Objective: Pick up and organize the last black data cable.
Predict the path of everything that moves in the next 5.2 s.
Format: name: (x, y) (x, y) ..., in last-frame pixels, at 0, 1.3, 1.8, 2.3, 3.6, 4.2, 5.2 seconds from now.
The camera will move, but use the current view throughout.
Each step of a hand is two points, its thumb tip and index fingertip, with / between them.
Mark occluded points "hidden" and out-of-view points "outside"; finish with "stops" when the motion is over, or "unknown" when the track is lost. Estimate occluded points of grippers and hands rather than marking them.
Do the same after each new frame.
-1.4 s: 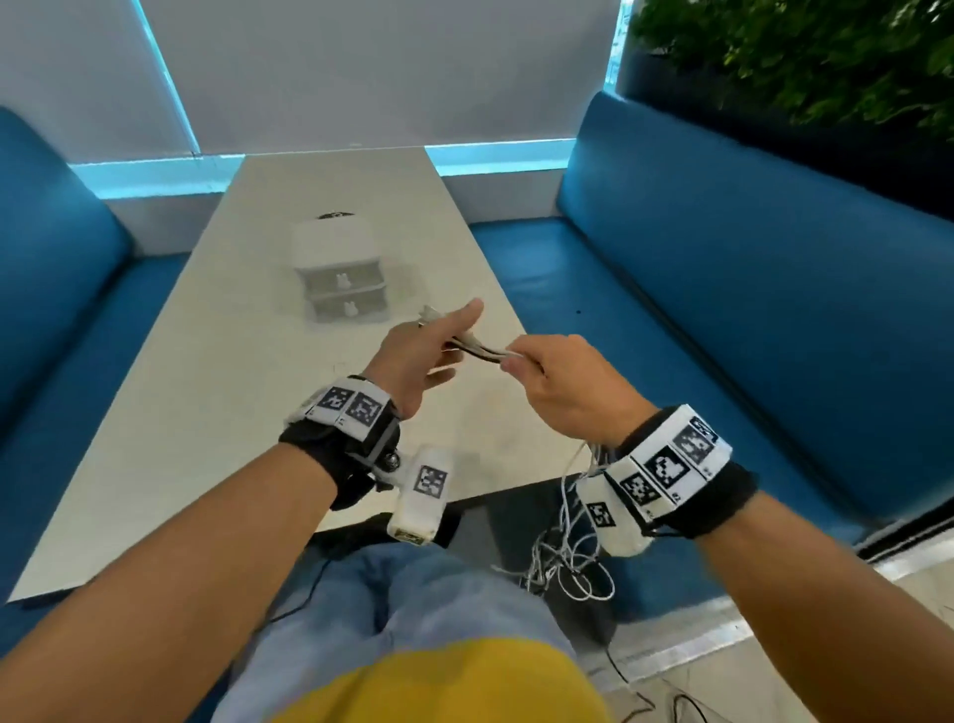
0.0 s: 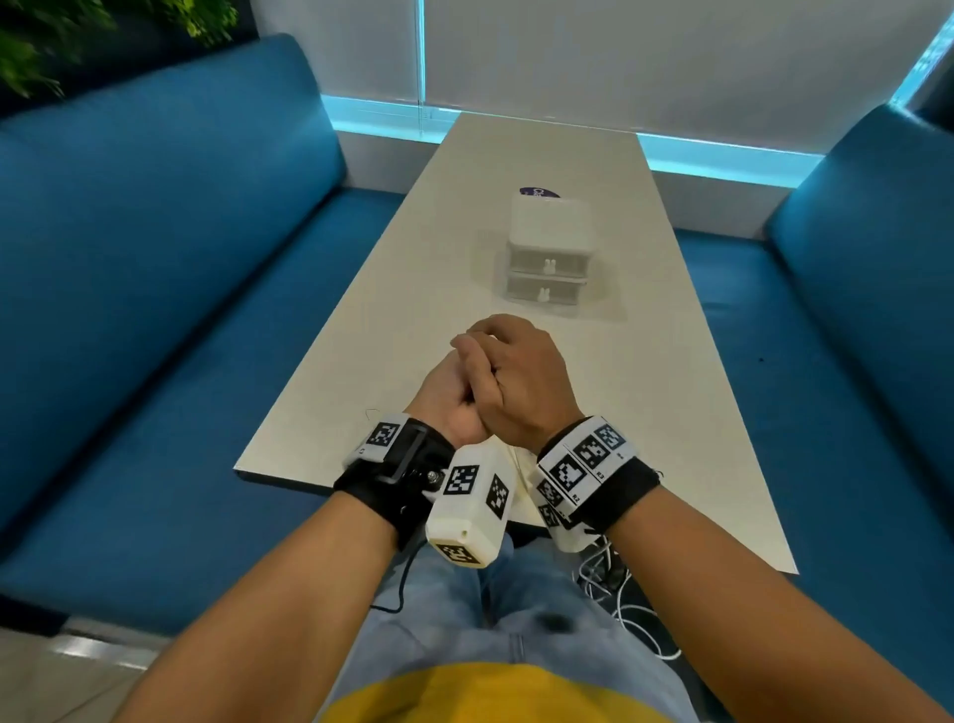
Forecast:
bundle of black and white data cables: (604, 574) (492, 378) (491, 383) (498, 384) (496, 379) (495, 386) (543, 345)
left hand: (491, 345)/(518, 346) (491, 340)/(509, 338) (496, 342)/(511, 340) (490, 335)/(513, 341) (498, 319)/(513, 340) (503, 322)/(511, 342) (536, 402)/(535, 396)
right hand: (467, 341)/(452, 352) (497, 384)/(487, 374) (506, 380)/(495, 371) (500, 378)/(487, 376) (492, 387)/(489, 348) (501, 384)/(504, 318) (529, 364)/(546, 369)

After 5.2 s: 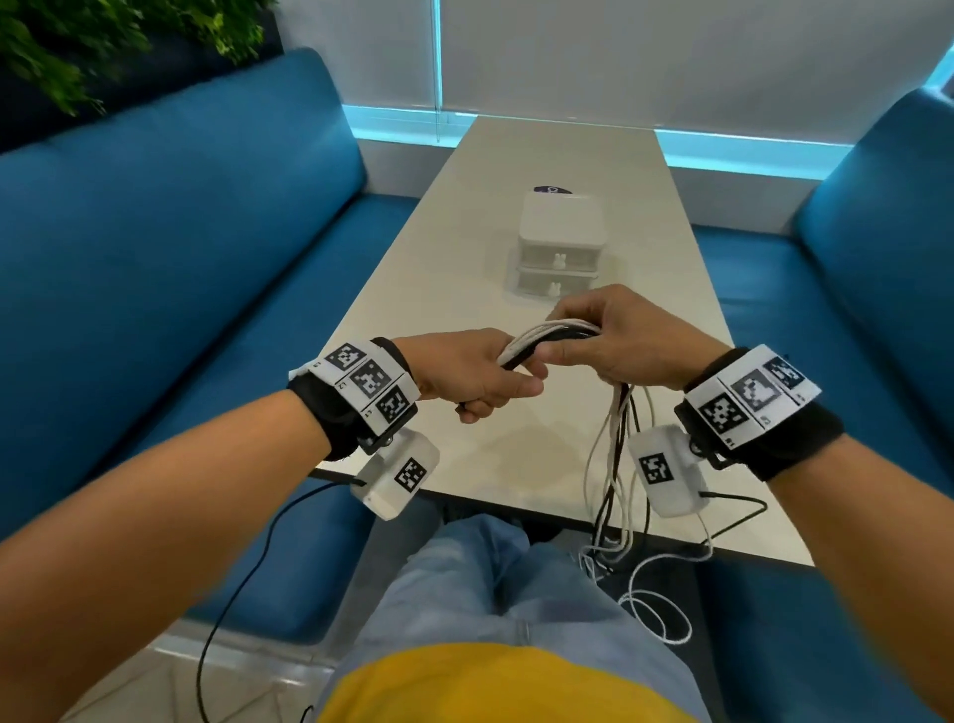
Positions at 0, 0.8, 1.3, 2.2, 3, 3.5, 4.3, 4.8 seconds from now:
bundle of black and white data cables: (546, 332) (568, 280) (568, 333) (563, 354) (569, 356) (547, 351) (563, 288) (581, 315)
left hand: (539, 388)/(539, 384) (589, 285)/(594, 316) (541, 269)/(567, 336) (549, 279)/(537, 352) (564, 350)/(539, 366) (545, 381)/(541, 396) (615, 335)/(592, 326) (612, 373)/(591, 375)
right hand: (530, 350)/(548, 355) (563, 264)/(566, 302) (571, 312)/(561, 318) (539, 347)/(527, 354) (552, 376)/(535, 322) (564, 345)/(607, 373) (569, 220)/(548, 260) (563, 230)/(569, 250)

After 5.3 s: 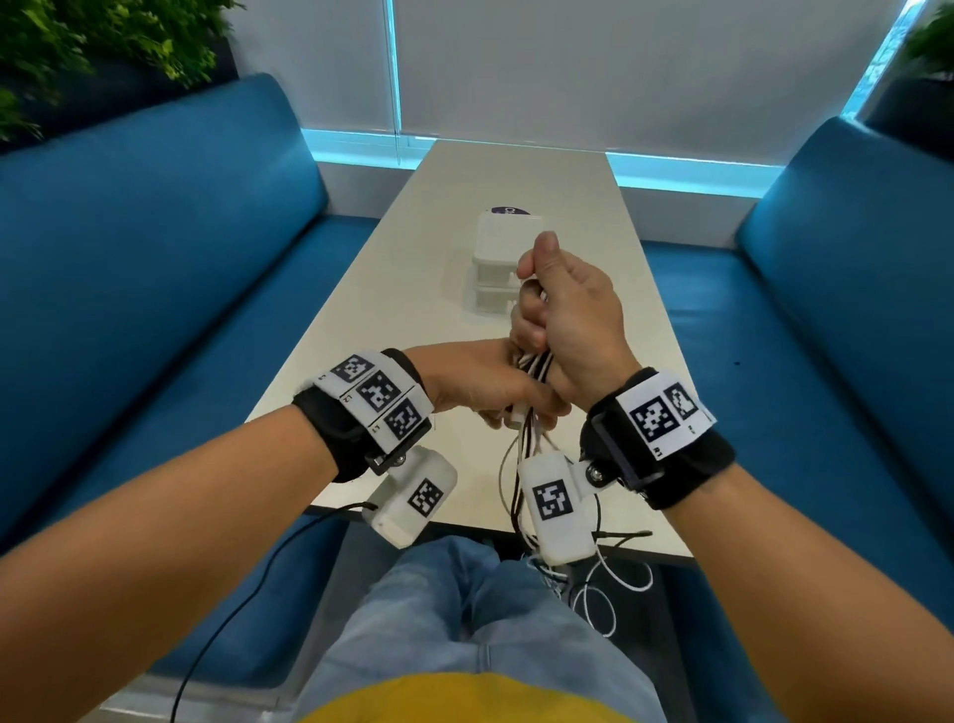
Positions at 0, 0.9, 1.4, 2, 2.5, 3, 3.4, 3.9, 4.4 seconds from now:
bundle of black and white data cables: (532, 365) (534, 375) (531, 367) (424, 367) (460, 356) (470, 371) (473, 383) (466, 362) (489, 361)
left hand: (559, 416)/(552, 420) (547, 404)/(549, 385) (559, 380)/(563, 413) (422, 285)/(439, 315) (493, 323)/(498, 384) (490, 436)/(511, 403) (507, 420)/(518, 433) (511, 422)/(474, 399) (535, 410)/(520, 405)
right hand: (542, 234)/(522, 279) (570, 231)/(527, 287) (520, 242)/(492, 249) (456, 401)/(482, 431) (478, 342)/(483, 364) (460, 355)/(492, 327) (464, 372)/(489, 328) (477, 329)/(486, 340) (509, 307)/(485, 294)

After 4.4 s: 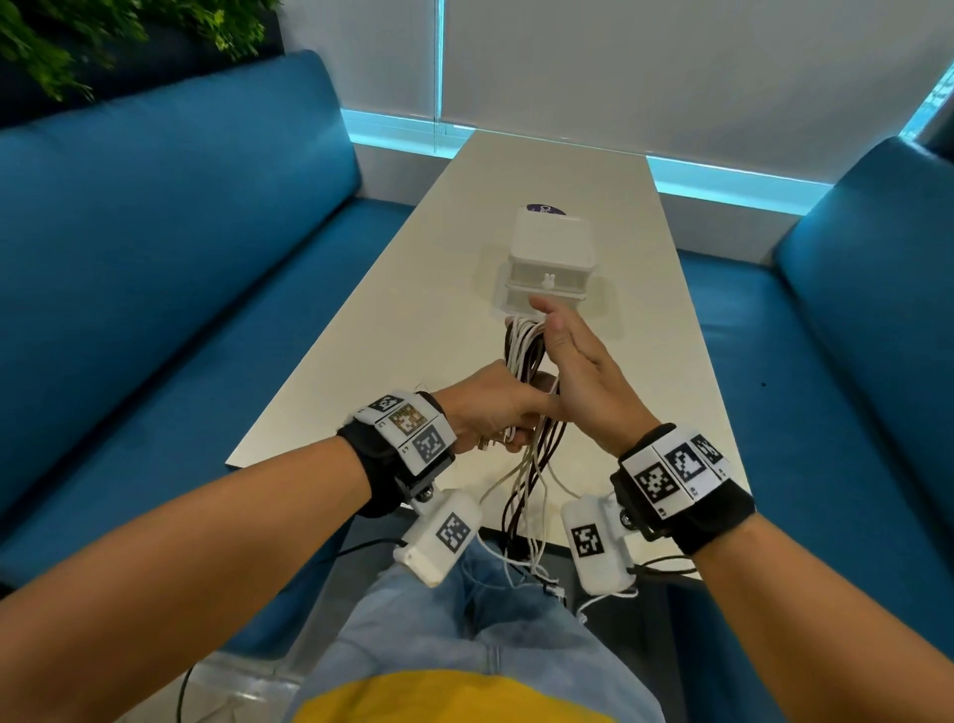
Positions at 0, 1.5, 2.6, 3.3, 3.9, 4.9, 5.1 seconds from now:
bundle of black and white data cables: (526, 365) (563, 405) (474, 313) (459, 358) (496, 328) (561, 323) (562, 336)
left hand: (569, 420)/(554, 413) (589, 409)/(609, 410) (476, 243)/(478, 282) (508, 307)/(483, 367) (528, 370)/(521, 349) (601, 351)/(576, 368) (596, 385)/(578, 392)
right hand: (554, 313)/(528, 296) (595, 235)/(575, 287) (461, 385)/(462, 383) (486, 338)/(477, 351) (499, 307)/(533, 284) (600, 226)/(526, 262) (548, 251)/(542, 296)

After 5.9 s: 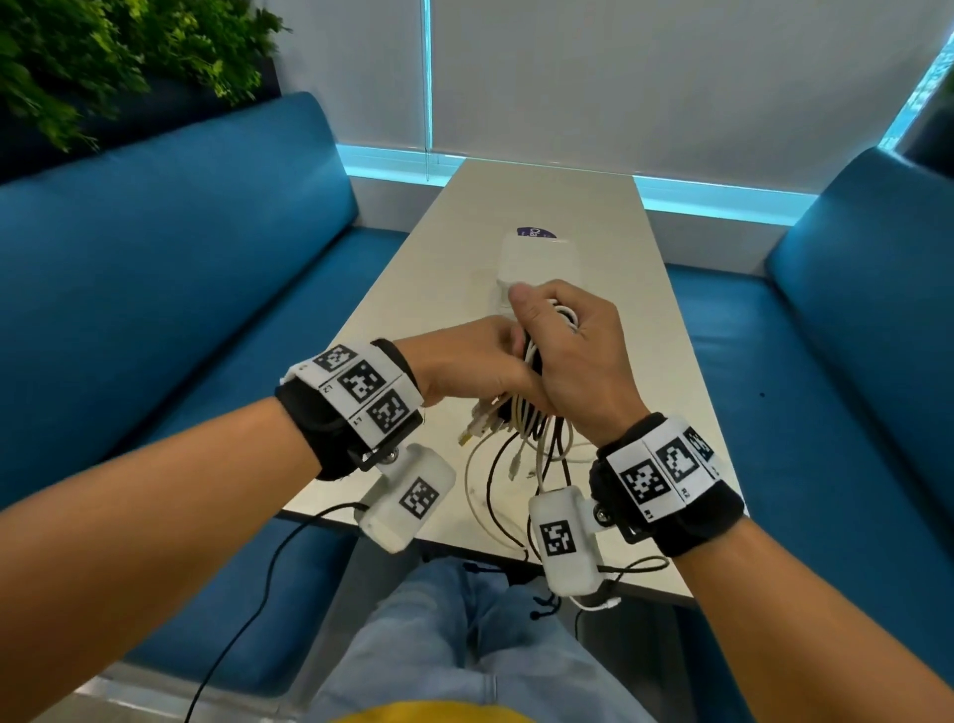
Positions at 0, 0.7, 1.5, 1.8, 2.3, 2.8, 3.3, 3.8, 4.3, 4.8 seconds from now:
bundle of black and white data cables: (534, 388) (498, 335) (504, 316) (498, 315) (484, 338) (497, 380) (494, 388) (491, 392) (505, 393) (520, 397)
left hand: (560, 408)/(563, 388) (525, 322)/(538, 328) (524, 291)/(520, 298) (514, 281)/(524, 293) (518, 314)/(503, 336) (547, 382)/(522, 415) (527, 445)/(515, 423) (531, 421)/(516, 413) (537, 430)/(533, 429) (538, 436)/(549, 430)
right hand: (521, 283)/(522, 332) (535, 321)/(493, 338) (621, 376)/(632, 332) (498, 382)/(507, 340) (512, 396)/(528, 406) (503, 391)/(514, 375) (516, 387)/(529, 343) (523, 396)/(548, 390) (521, 316)/(497, 328) (484, 361)/(494, 369)

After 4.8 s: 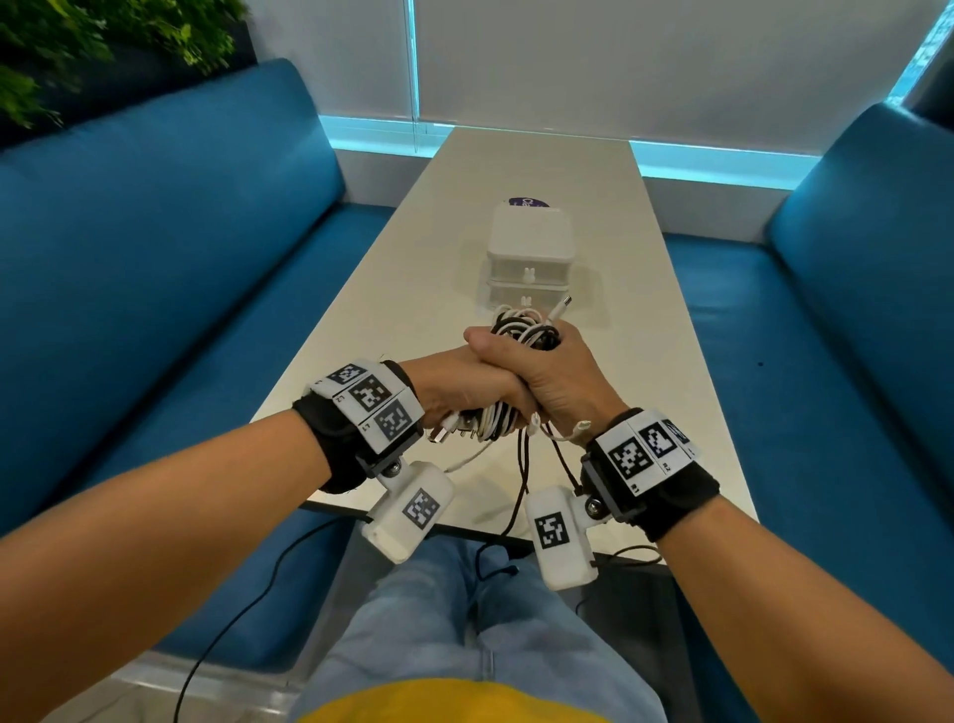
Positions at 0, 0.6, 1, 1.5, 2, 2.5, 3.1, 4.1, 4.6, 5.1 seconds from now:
bundle of black and white data cables: (510, 373) (532, 356) (506, 356) (439, 319) (437, 304) (458, 339) (466, 387) (466, 379) (420, 318) (465, 358)
left hand: (530, 412)/(541, 406) (558, 383)/(576, 346) (535, 344)/(551, 338) (478, 293)/(472, 297) (475, 277)/(460, 290) (476, 341)/(458, 350) (505, 380)/(498, 390) (495, 357)/(504, 367) (433, 299)/(436, 304) (489, 320)/(503, 341)
right hand: (471, 336)/(482, 344) (500, 302)/(527, 268) (488, 299)/(512, 282) (448, 374)/(438, 352) (462, 380)/(453, 360) (470, 371)/(486, 356) (475, 373)/(481, 344) (518, 313)/(500, 308) (539, 305)/(533, 322) (462, 288)/(480, 289)

